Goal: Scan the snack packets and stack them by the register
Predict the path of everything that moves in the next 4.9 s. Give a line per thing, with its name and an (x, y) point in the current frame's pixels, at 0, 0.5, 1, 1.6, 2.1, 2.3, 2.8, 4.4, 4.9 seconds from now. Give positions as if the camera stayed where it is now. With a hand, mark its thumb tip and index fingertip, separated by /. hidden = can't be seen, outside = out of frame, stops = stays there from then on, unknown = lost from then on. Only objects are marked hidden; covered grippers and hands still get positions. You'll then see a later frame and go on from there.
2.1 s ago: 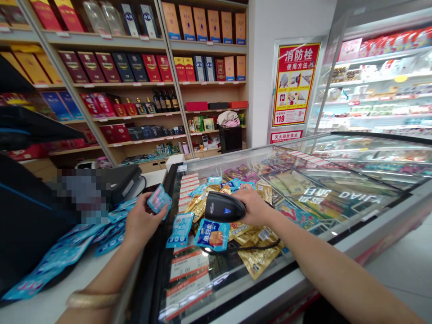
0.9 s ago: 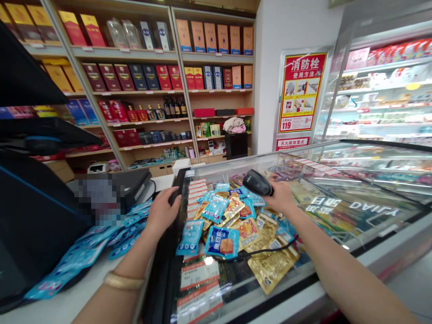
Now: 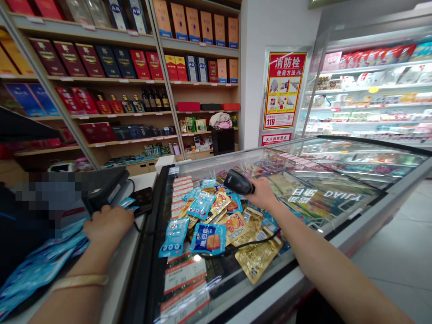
black handheld barcode scanner: (239, 183) (238, 184) (236, 185) (233, 188) (224, 200) (224, 200) (233, 187) (240, 179) (231, 191)
light blue snack packet: (126, 205) (128, 205) (134, 202) (180, 195) (179, 194) (179, 194) (185, 194) (213, 207) (213, 207)
light blue snack packet: hidden hidden hidden (125, 212) (125, 212) (125, 212) (125, 212) hidden (178, 194)
left hand: (131, 210)/(119, 214) (133, 210)/(120, 212) (126, 207)/(124, 208) (171, 196)/(170, 191) (181, 199)/(173, 190) stops
right hand: (243, 193)/(242, 188) (242, 195)/(240, 189) (238, 195)/(239, 189) (235, 199)/(238, 195) (227, 213)/(224, 199) (227, 213)/(224, 200) (237, 198)/(237, 192) (245, 189)/(244, 184) (235, 201)/(236, 196)

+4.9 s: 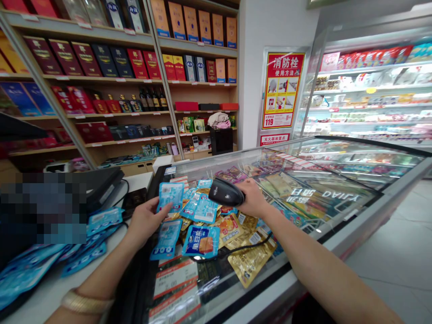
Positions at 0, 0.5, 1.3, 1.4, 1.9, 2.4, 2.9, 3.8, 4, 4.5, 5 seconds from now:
black handheld barcode scanner: (226, 193) (222, 200) (222, 198) (229, 189) (238, 180) (236, 183) (235, 183) (225, 183) (222, 176) (218, 190) (215, 195)
light blue snack packet: (171, 196) (182, 205) (182, 202) (185, 199) (192, 207) stops
light blue snack packet: (105, 219) (105, 219) (105, 219) (105, 219) (105, 219) (109, 216) (122, 201) (171, 191) (170, 189) (178, 194) (177, 192)
left hand: (175, 203)/(171, 203) (181, 204)/(173, 192) (181, 202)/(173, 194) (183, 200)/(177, 192) (163, 198)/(163, 191) (121, 214)/(94, 217) (129, 203)/(111, 195) (176, 202)/(165, 196) (176, 200)/(165, 198) stops
right hand: (230, 203)/(231, 197) (228, 210)/(224, 199) (227, 208)/(227, 200) (233, 199)/(233, 193) (242, 191)/(242, 187) (242, 193)/(239, 187) (241, 193)/(239, 189) (232, 192)/(230, 186) (229, 188)/(227, 182) (226, 199)/(222, 190) (222, 206)/(220, 194)

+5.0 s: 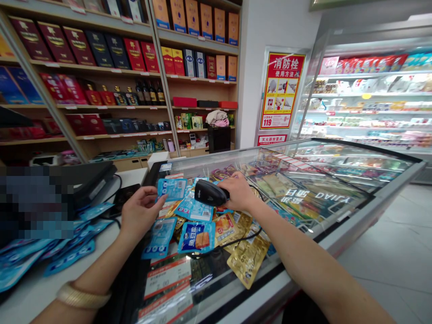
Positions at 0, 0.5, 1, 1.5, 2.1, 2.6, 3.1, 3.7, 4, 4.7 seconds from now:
black handheld barcode scanner: (211, 193) (227, 175) (237, 172) (235, 173) (232, 172) (231, 175) (215, 192) (209, 202) (209, 201) (234, 170)
light blue snack packet: (171, 189) (176, 190) (206, 187) (206, 187) (206, 187) (206, 187) hidden hidden hidden hidden
light blue snack packet: (95, 212) (95, 212) (95, 212) hidden hidden (148, 196) (152, 198) (162, 196) (162, 196) (174, 191)
left hand: (169, 196)/(157, 194) (173, 195)/(159, 193) (168, 198)/(172, 193) (109, 221)/(112, 222) unknown
right hand: (218, 205)/(216, 193) (232, 185)/(230, 180) (241, 182)/(242, 178) (240, 183)/(238, 177) (236, 183)/(236, 179) (235, 184)/(235, 182) (222, 200)/(218, 191) (218, 209)/(212, 199) (219, 208)/(213, 199) (239, 182)/(238, 178)

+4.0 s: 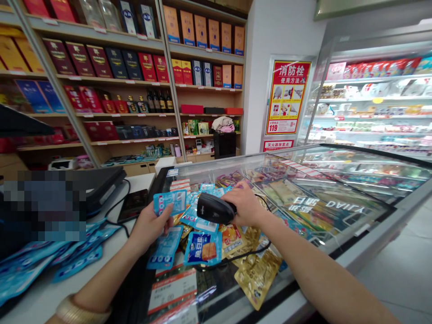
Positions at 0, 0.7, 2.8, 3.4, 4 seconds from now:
black handheld barcode scanner: (216, 209) (242, 177) (234, 184) (216, 207) (217, 206)
light blue snack packet: (170, 202) (181, 198) (206, 201) hidden hidden
left hand: (176, 205)/(167, 212) (180, 208)/(179, 201) unknown
right hand: (226, 217)/(220, 207) (247, 189)/(245, 185) (241, 194)/(239, 191) (227, 213)/(221, 203) (229, 211)/(223, 204)

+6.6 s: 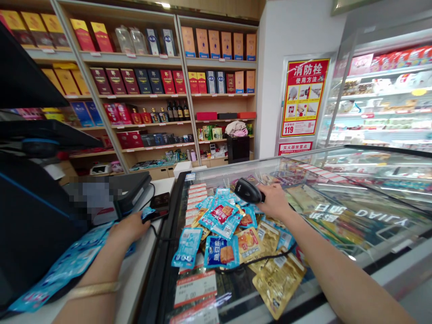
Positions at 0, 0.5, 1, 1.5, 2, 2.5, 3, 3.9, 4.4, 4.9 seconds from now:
black handheld barcode scanner: (249, 192) (247, 193) (240, 201) (231, 214) (228, 217) (243, 193) (255, 184) (248, 191) (244, 200) (232, 225)
blue fish tofu snack packet: (148, 213) (146, 197) (184, 194) (198, 199) (200, 200) (207, 202) (227, 204) stops
blue fish tofu snack packet: hidden hidden hidden hidden hidden hidden hidden (114, 212) (155, 209) (170, 219)
left hand: (149, 221)/(145, 220) (144, 203)/(146, 205) (175, 211)/(179, 201) (183, 213)/(189, 206) (191, 218)/(193, 206) (195, 212)/(197, 201) (176, 208)/(178, 201) (125, 216)/(115, 217) (166, 202)/(164, 197) (184, 211)/(177, 211)
right hand: (258, 201)/(255, 197) (256, 203)/(252, 196) (247, 210)/(243, 201) (242, 222)/(235, 211) (238, 226)/(232, 218) (249, 205)/(247, 198) (259, 195)/(258, 191) (255, 200)/(253, 197) (247, 211)/(248, 205) (238, 235)/(232, 223)

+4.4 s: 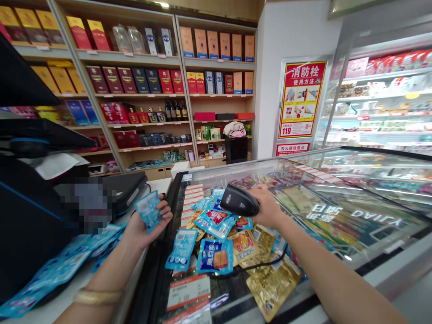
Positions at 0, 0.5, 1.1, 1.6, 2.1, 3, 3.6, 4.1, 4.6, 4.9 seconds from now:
black handheld barcode scanner: (240, 201) (227, 226) (238, 200) (250, 187) (246, 191) (240, 197) (231, 216) (227, 218) (231, 212) (245, 189)
blue fish tofu snack packet: (149, 211) (165, 220) (182, 209) (200, 219) stops
light blue snack packet: hidden hidden hidden hidden (123, 227) (135, 217) (175, 203) (185, 204) (186, 204) (208, 205)
left hand: (161, 203)/(159, 197) (179, 212)/(171, 212) (180, 209)/(179, 202) (187, 211)/(190, 200) (125, 227)/(111, 226) (139, 214)/(132, 214) (178, 209)/(171, 204) (190, 212)/(180, 210) (192, 211)/(182, 209) (200, 214)/(200, 206)
right hand: (243, 212)/(244, 206) (233, 236)/(227, 224) (243, 210)/(240, 203) (255, 196)/(254, 192) (253, 201)/(248, 195) (246, 206)/(243, 198) (237, 226)/(233, 218) (233, 228)/(226, 215) (236, 223)/(236, 215) (250, 201)/(250, 198)

